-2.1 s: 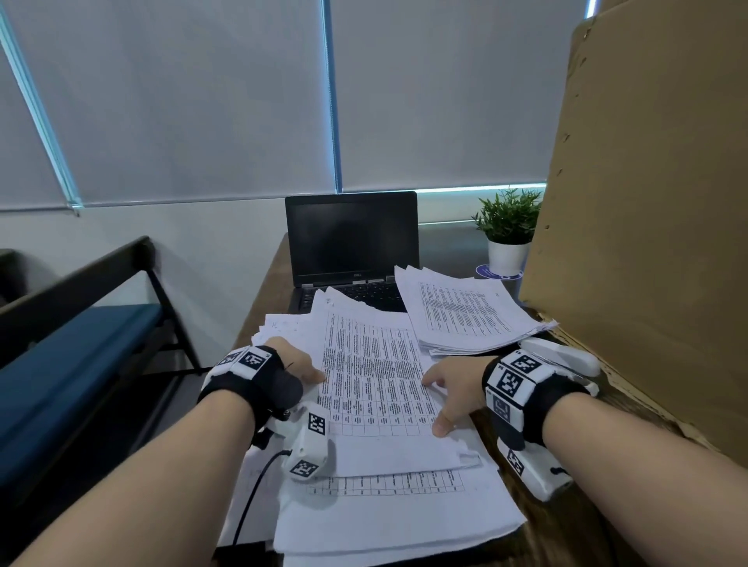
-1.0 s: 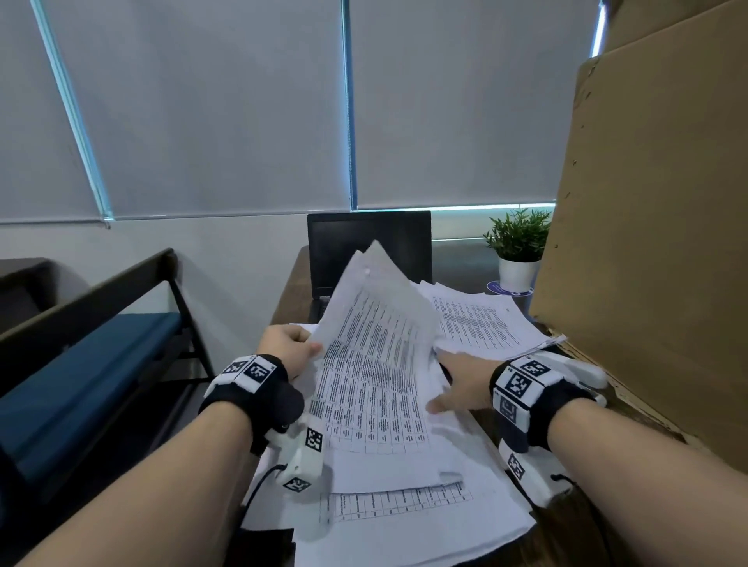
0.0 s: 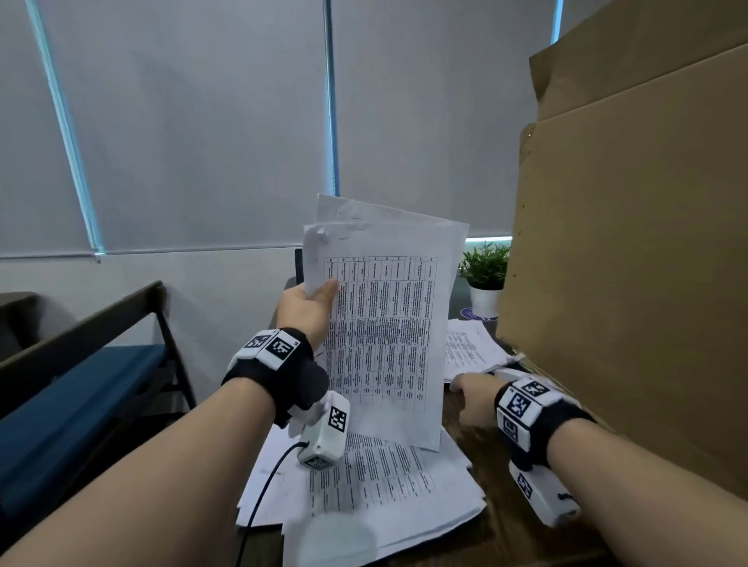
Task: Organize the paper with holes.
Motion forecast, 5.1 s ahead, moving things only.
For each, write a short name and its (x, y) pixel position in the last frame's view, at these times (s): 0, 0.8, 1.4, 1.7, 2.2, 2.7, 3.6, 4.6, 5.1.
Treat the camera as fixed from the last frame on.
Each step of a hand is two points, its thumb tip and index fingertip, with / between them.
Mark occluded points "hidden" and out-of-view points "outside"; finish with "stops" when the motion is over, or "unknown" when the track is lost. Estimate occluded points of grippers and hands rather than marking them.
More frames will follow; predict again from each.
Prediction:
printed paper sheet with worn corner: (376, 330) (383, 329) (384, 327) (384, 336) (376, 360) (372, 359) (384, 368) (392, 376) (394, 383)
stapled printed paper sheets: (374, 213) (377, 217) (382, 208) (368, 201) (360, 213) (351, 225) (372, 231) (382, 252) (380, 246)
blue staple remover: hidden hidden (464, 314) (438, 294) (435, 278) (371, 262) (387, 268) (393, 287) (397, 281)
left hand: (334, 275)/(337, 285) (343, 276)/(349, 285) (344, 271)/(349, 280) (333, 273)/(334, 281) (306, 262)/(319, 267) (341, 258)/(354, 264) (366, 261)/(379, 264) (374, 275)/(390, 288) (381, 269)/(384, 292)
right hand: (464, 413)/(457, 392) (492, 422)/(488, 410) (440, 325)/(453, 322) (418, 307)/(425, 301) (409, 296)/(431, 291) (369, 272)/(372, 254) (393, 270)/(392, 260) (399, 292)/(398, 283) (405, 292)/(398, 275)

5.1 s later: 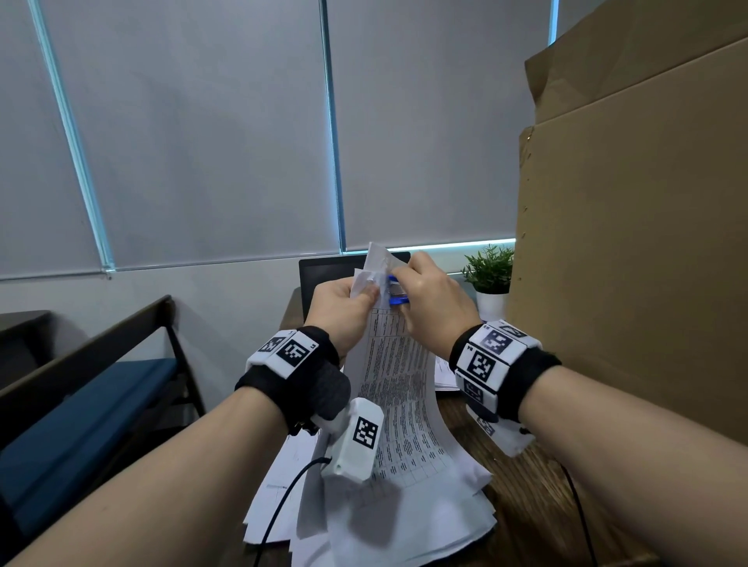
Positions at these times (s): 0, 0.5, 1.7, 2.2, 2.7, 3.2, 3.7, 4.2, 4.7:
printed paper sheet with worn corner: (397, 395) (400, 395) (413, 405) (421, 414) (415, 419) (414, 429) (409, 435) (394, 419) (399, 426)
stapled printed paper sheets: (379, 257) (382, 259) (379, 275) (385, 284) (382, 284) hidden hidden hidden hidden
blue staple remover: (397, 291) (400, 292) (411, 304) (405, 313) (411, 314) (494, 403) (491, 394) (413, 314) (384, 319)
left hand: (380, 280)/(384, 303) (379, 288)/(393, 296) (383, 307)/(391, 303) (398, 299)/(391, 306) (391, 297)/(378, 308) (378, 317)/(373, 323) (378, 332)/(372, 327) (351, 326)/(348, 321) (371, 320)/(367, 304)
right hand: (405, 302)/(398, 285) (396, 302)/(398, 289) (400, 305)/(399, 307) (396, 321)/(397, 311) (398, 323)/(402, 313) (489, 423)/(501, 401) (484, 414)/(495, 403) (400, 328)/(405, 302) (391, 328)/(393, 315)

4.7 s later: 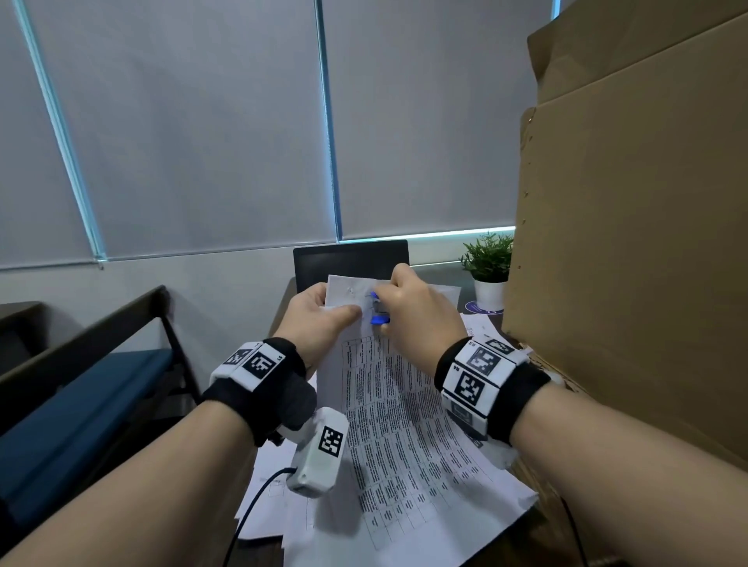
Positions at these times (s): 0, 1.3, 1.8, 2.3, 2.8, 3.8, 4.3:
printed paper sheet with worn corner: (395, 419) (396, 425) (395, 442) (395, 438) (382, 410) (363, 342) (361, 356)
stapled printed paper sheets: hidden hidden hidden hidden hidden (360, 217) (351, 234)
blue staple remover: (380, 309) (408, 304) (482, 402) (471, 371) (425, 346) (411, 297) (417, 308)
left hand: (366, 309)/(361, 293) (359, 315)/(361, 304) (359, 328)/(361, 324) (356, 332)/(355, 327) (325, 319)/(300, 313) (303, 269)/(293, 280) (305, 304)/(304, 295)
right hand: (386, 317)/(389, 304) (399, 301)/(397, 307) (472, 422)/(489, 405) (456, 387)/(473, 378) (414, 353)/(414, 345) (398, 303)/(402, 291) (403, 312)/(407, 306)

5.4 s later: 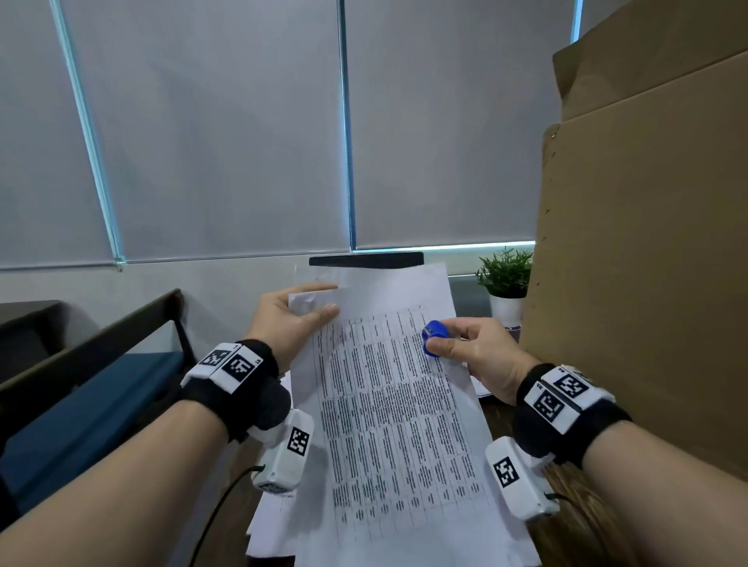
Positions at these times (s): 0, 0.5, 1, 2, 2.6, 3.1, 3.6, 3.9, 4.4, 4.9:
printed paper sheet with worn corner: (389, 403) (396, 409) (400, 410) (392, 413) (383, 411) (398, 402) (410, 397) (392, 378) (379, 367) (394, 338)
stapled printed paper sheets: hidden hidden hidden hidden hidden hidden (357, 277) (367, 234) (419, 339) (472, 444)
blue staple remover: (435, 336) (438, 337) (443, 340) (425, 339) (419, 340) (439, 338) (448, 326) (449, 306) (439, 319) (451, 348)
left hand: (335, 307)/(335, 292) (338, 318)/(327, 293) (334, 325)/(332, 310) (343, 315)/(337, 301) (322, 314)/(320, 319) (345, 299)/(345, 300) (334, 316)/(333, 325) (325, 352)/(323, 346) (337, 371)/(337, 363) (336, 376)/(336, 376)
right hand: (428, 345)/(423, 331) (434, 348)/(426, 329) (435, 349)/(432, 333) (408, 357)/(413, 339) (402, 356)/(404, 338) (427, 353)/(426, 332) (432, 338)/(436, 318) (429, 318)/(435, 293) (413, 336)/(422, 308) (432, 368)/(437, 348)

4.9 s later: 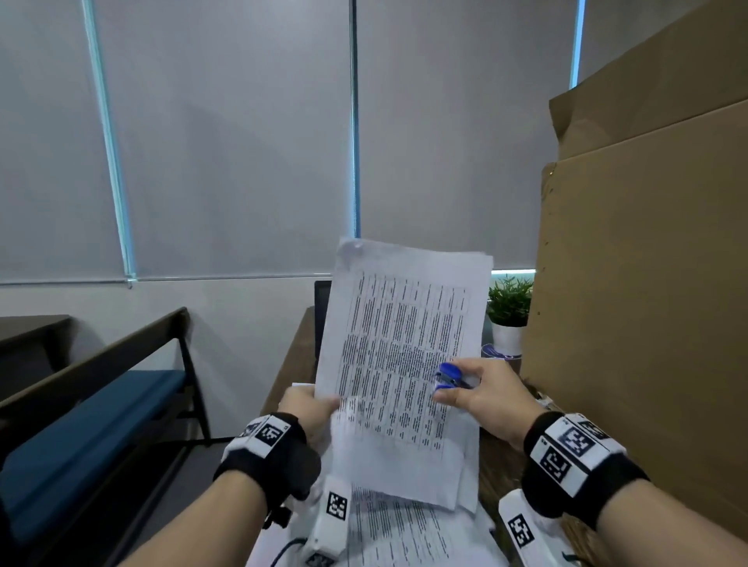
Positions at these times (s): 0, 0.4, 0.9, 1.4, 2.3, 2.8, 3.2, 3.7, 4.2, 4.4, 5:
printed paper sheet with worn corner: (395, 365) (409, 338) (468, 371) (474, 412) stops
stapled printed paper sheets: (470, 474) (490, 271) (497, 305) (469, 336) (387, 398) (399, 408) (410, 412) (410, 420) (430, 422) (441, 424) (475, 436)
blue staple remover: (450, 376) (510, 310) hidden hidden (440, 317) (398, 306) (406, 301) (413, 312) (436, 317) (450, 321) (477, 332)
left hand: (338, 401)/(339, 400) (359, 372)/(352, 373) (425, 379)/(426, 389) (408, 317)/(405, 318) (333, 318)/(338, 314) (368, 316)/(378, 315) (382, 306)/(396, 315) (390, 316)/(404, 321) (429, 307)/(437, 330) (435, 314)/(441, 334) (453, 326)/(463, 340)
right hand: (431, 396)/(437, 376) (488, 317)/(500, 301) (518, 298)/(520, 287) (488, 315)/(489, 307) (419, 334)/(431, 310) (392, 315)/(392, 303) (400, 312)/(402, 296) (410, 319)/(411, 308) (434, 324)/(433, 313) (448, 327)/(446, 319) (466, 338)/(467, 333)

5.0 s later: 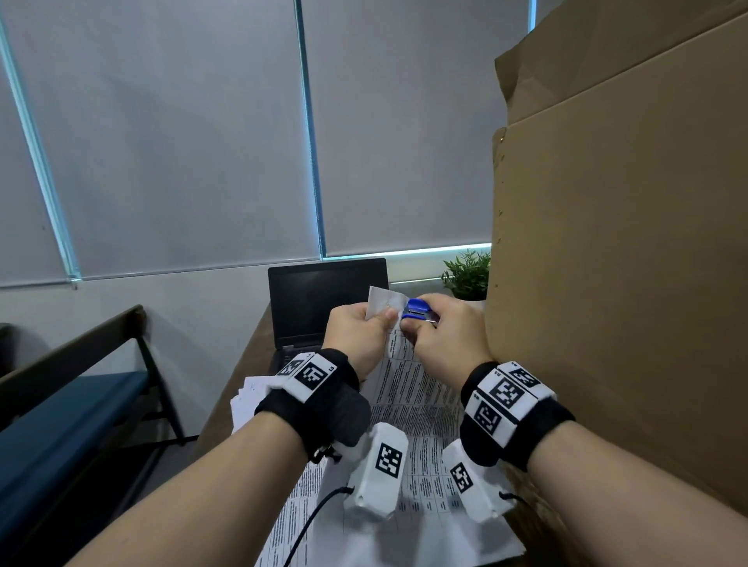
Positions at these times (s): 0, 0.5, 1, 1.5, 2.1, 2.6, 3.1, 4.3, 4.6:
stapled printed paper sheets: (415, 421) (407, 423) (413, 427) (407, 428) (405, 439) (422, 441) (410, 434) (411, 357) (434, 325)
blue staple remover: (417, 311) (410, 317) (411, 321) (410, 325) (474, 405) (490, 434) (453, 355) (459, 333) (472, 304)
left hand: (391, 306)/(401, 321) (384, 314)/(393, 327) (383, 320)/(392, 328) (378, 323)/(388, 330) (376, 348)/(381, 353) (392, 351)/(405, 348) (376, 347)/(392, 340) (365, 281)/(357, 274) (383, 315)/(383, 309)
right hand: (405, 318)/(408, 313) (396, 323)/(394, 319) (396, 328)/(396, 325) (404, 324)/(399, 325) (462, 419)/(479, 412) (486, 453)/(495, 430) (430, 370)/(443, 336) (443, 347)/(443, 334) (443, 314)/(456, 299)

